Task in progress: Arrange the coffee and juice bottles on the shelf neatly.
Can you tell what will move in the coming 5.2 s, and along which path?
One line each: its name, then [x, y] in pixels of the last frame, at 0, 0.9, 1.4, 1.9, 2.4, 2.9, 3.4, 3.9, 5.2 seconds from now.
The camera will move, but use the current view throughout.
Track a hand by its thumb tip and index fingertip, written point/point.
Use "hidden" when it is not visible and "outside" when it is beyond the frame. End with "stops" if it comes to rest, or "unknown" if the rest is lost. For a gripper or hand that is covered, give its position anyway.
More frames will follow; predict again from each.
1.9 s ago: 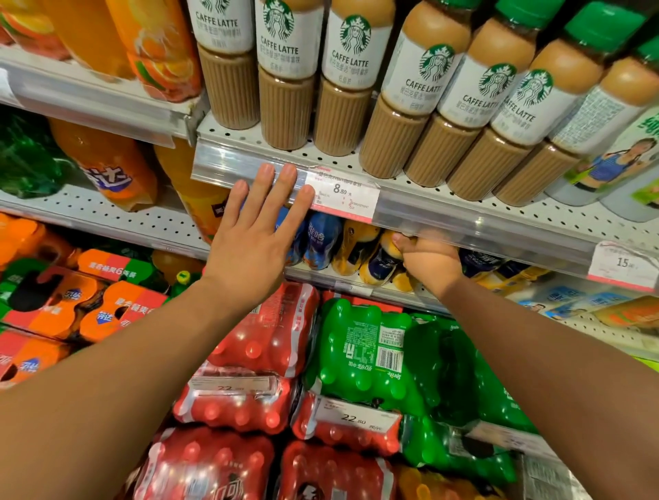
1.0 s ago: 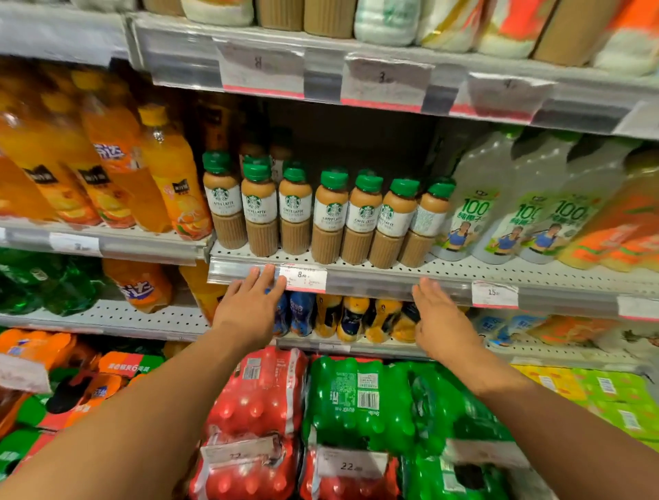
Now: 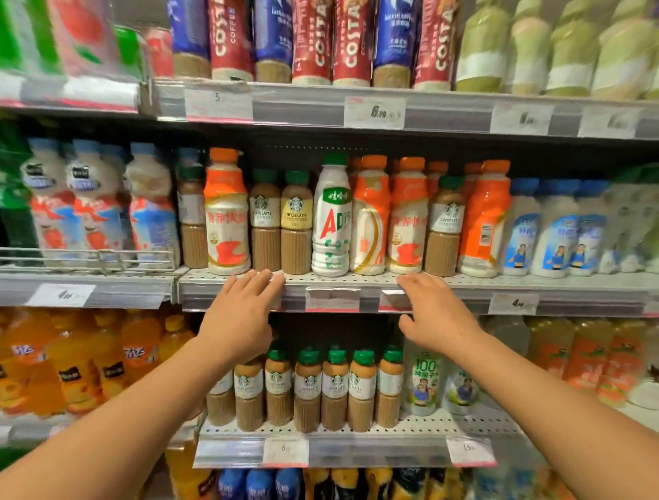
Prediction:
orange and white drink bottle: [227, 213] [227, 213] [235, 216] [291, 291] [404, 400] [593, 334] [626, 304] [507, 218] [447, 215]
Starbucks latte bottle: [445, 227] [445, 227] [445, 227] [445, 227] [445, 227] [445, 227] [447, 230] [409, 225] [351, 270]
left hand: [264, 319]/[282, 267] [242, 189]/[223, 143] [245, 168]/[227, 149] [313, 231]/[295, 202] [446, 306]/[405, 269] [480, 211]/[465, 178] [476, 208]/[461, 174] [441, 192]/[426, 154] [371, 243]/[354, 210]
right hand: [401, 313]/[398, 271] [387, 295]/[405, 298] [391, 295]/[406, 298] [339, 338]/[353, 273] [361, 416]/[412, 367] [538, 351]/[567, 310] [575, 329]/[600, 290] [474, 240]/[507, 211] [434, 242]/[462, 237]

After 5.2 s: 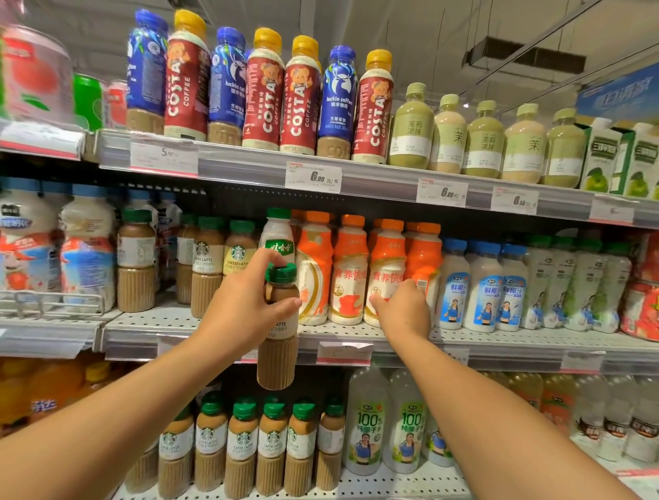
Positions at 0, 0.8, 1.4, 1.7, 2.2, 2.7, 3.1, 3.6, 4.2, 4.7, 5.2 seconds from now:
Starbucks latte bottle: [279, 326] [312, 372] [170, 285] [156, 270] [156, 266] [152, 263] [157, 275] stops
red Costa coffee bottle: [186, 77] [186, 77] [186, 77] [186, 77] [186, 77] [186, 77] [186, 77] [186, 77] [186, 77] [186, 77] [187, 93]
left hand: [302, 299]/[286, 266] [338, 328]/[308, 294] [106, 345]/[117, 295] [117, 338]/[132, 318] [131, 334]/[131, 322] [132, 334]/[133, 323] [130, 334]/[129, 323] [165, 249]/[175, 239] [209, 195]/[223, 134] [209, 121]/[217, 97] [204, 54]/[192, 21]
right hand: [374, 295]/[401, 291] [280, 404]/[316, 359] [151, 303]/[189, 277] [144, 283]/[177, 266] [141, 300]/[190, 279] [149, 293]/[186, 279] [153, 292]/[192, 280] [271, 223]/[270, 208] [308, 175]/[328, 158] [319, 174]/[334, 152] [326, 174]/[335, 156]

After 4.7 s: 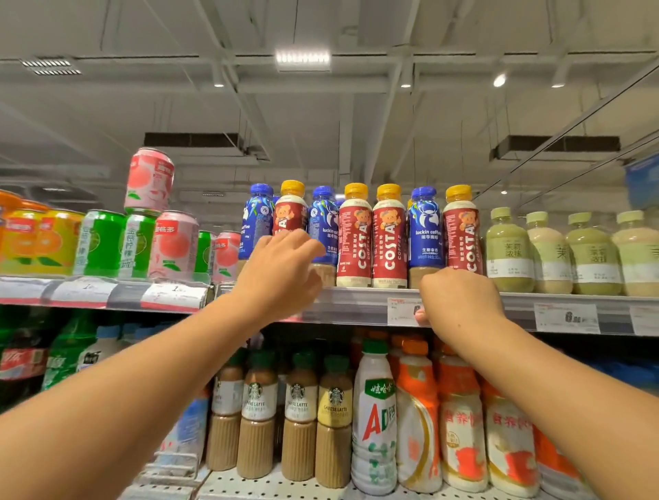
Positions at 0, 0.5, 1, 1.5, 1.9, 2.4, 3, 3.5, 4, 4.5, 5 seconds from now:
red Costa coffee bottle: [290, 213] [288, 241] [292, 231] [328, 261] [432, 363] [529, 358] [610, 352] [585, 362] [482, 226] [433, 233] [426, 235]
blue Luckin coffee bottle: [425, 235] [425, 235] [425, 235] [425, 235] [425, 235] [425, 235] [425, 246] [440, 240] [386, 218] [339, 233] [340, 248]
left hand: [315, 270]/[321, 247] [304, 209]/[293, 186] [319, 205]/[310, 167] [360, 224]/[342, 172] [479, 316]/[445, 260] [500, 235]/[476, 220] [445, 224]/[430, 181] [462, 220]/[454, 176] [409, 197]/[395, 142] [361, 211]/[347, 161] [365, 221]/[350, 173]
right hand: [421, 307]/[433, 283] [427, 306]/[433, 286] [425, 310]/[430, 282] [422, 310]/[431, 287] [419, 422]/[446, 338] [499, 377]/[533, 332] [583, 382]/[617, 321] [560, 390]/[592, 344] [461, 244]/[483, 229] [421, 238]/[441, 233] [412, 260]/[442, 239]

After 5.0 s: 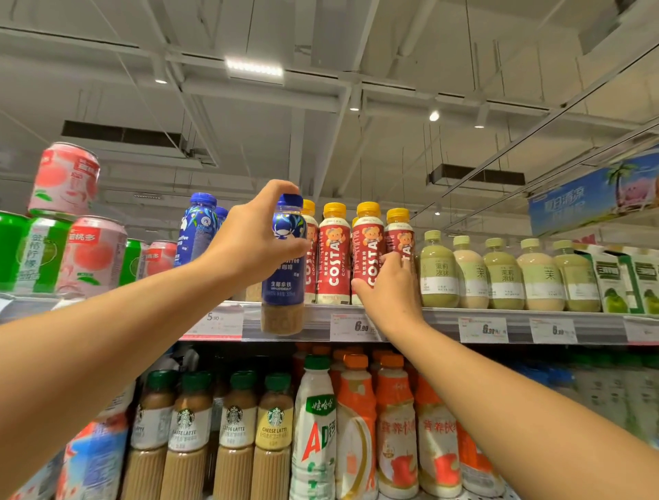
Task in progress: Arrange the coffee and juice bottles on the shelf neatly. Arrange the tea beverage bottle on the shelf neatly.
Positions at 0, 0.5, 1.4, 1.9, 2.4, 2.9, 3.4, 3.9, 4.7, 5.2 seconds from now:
blue Luckin coffee bottle: [284, 265] [286, 277] [251, 274] [234, 239] [223, 238] [227, 240] [230, 248] stops
left hand: [310, 239]/[297, 191] [311, 252]/[298, 202] [220, 240]/[201, 192] [170, 337]/[170, 284] [163, 330]/[166, 283] [165, 329]/[170, 282] [165, 332]/[171, 286] [253, 363]/[277, 303] [450, 362]/[474, 308] [462, 362]/[465, 314]
right hand: [355, 277]/[382, 257] [350, 277]/[377, 263] [224, 299]/[260, 260] [208, 254]/[242, 239] [190, 266]/[238, 235] [204, 277]/[232, 249] [226, 265]/[236, 251] [452, 355]/[445, 328] [537, 376]/[524, 308] [558, 361]/[526, 309]

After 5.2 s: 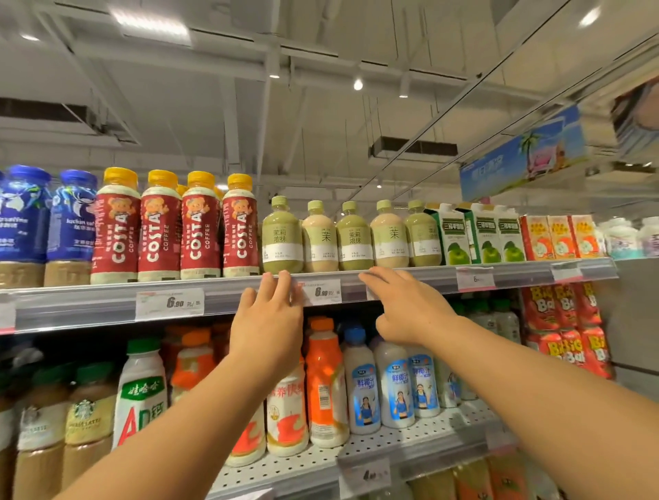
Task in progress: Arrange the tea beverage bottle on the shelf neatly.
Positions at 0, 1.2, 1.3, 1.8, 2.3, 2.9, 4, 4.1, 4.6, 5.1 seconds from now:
green matcha tea bottle: [281, 236] [281, 236] [281, 236] [283, 249] [295, 233] [277, 224] [170, 275] [170, 275] [190, 276] [256, 278]
beige jasmine milk tea bottle: [389, 235] [389, 235] [389, 235] [389, 235] [389, 237] [394, 218] [279, 239] stops
left hand: [288, 326]/[298, 279] [308, 224]/[303, 197] [293, 214]/[284, 186] [307, 237]/[295, 185] [317, 246]/[293, 218] [304, 234]/[276, 201] [208, 274]/[171, 243] [210, 276]/[174, 247] [228, 277]/[195, 245] [289, 268]/[256, 247]
right hand: [381, 315]/[361, 268] [398, 282]/[402, 263] [399, 282]/[402, 263] [399, 285]/[401, 263] [377, 224]/[392, 211] [376, 217]/[390, 198] [256, 229]/[280, 217] [255, 231]/[282, 208] [265, 252]/[272, 210] [286, 316]/[283, 257]

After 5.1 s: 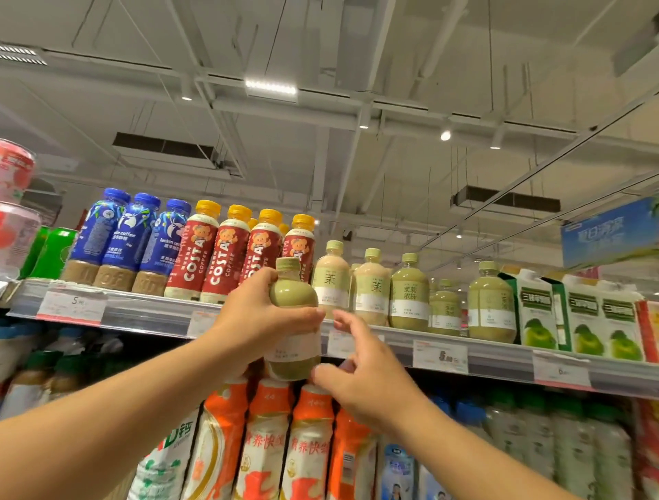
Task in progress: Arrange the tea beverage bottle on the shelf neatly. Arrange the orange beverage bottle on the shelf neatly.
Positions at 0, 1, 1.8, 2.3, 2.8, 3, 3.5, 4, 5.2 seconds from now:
green matcha tea bottle: [292, 320] [533, 334] [469, 295] [466, 296] [460, 297] [458, 296] [461, 301] [461, 301] hidden
left hand: [326, 316]/[300, 288] [516, 326]/[473, 276] [383, 359]/[386, 333] [389, 355]/[391, 327] [388, 358]/[391, 329] [388, 357]/[390, 331] [378, 356]/[383, 331] outside/[341, 464] outside
right hand: [312, 367]/[324, 303] [488, 362]/[501, 329] [441, 306]/[475, 296] [447, 317]/[471, 296] [450, 313]/[450, 302] [450, 315]/[451, 302] [458, 380]/[451, 340] outside/[389, 473] outside

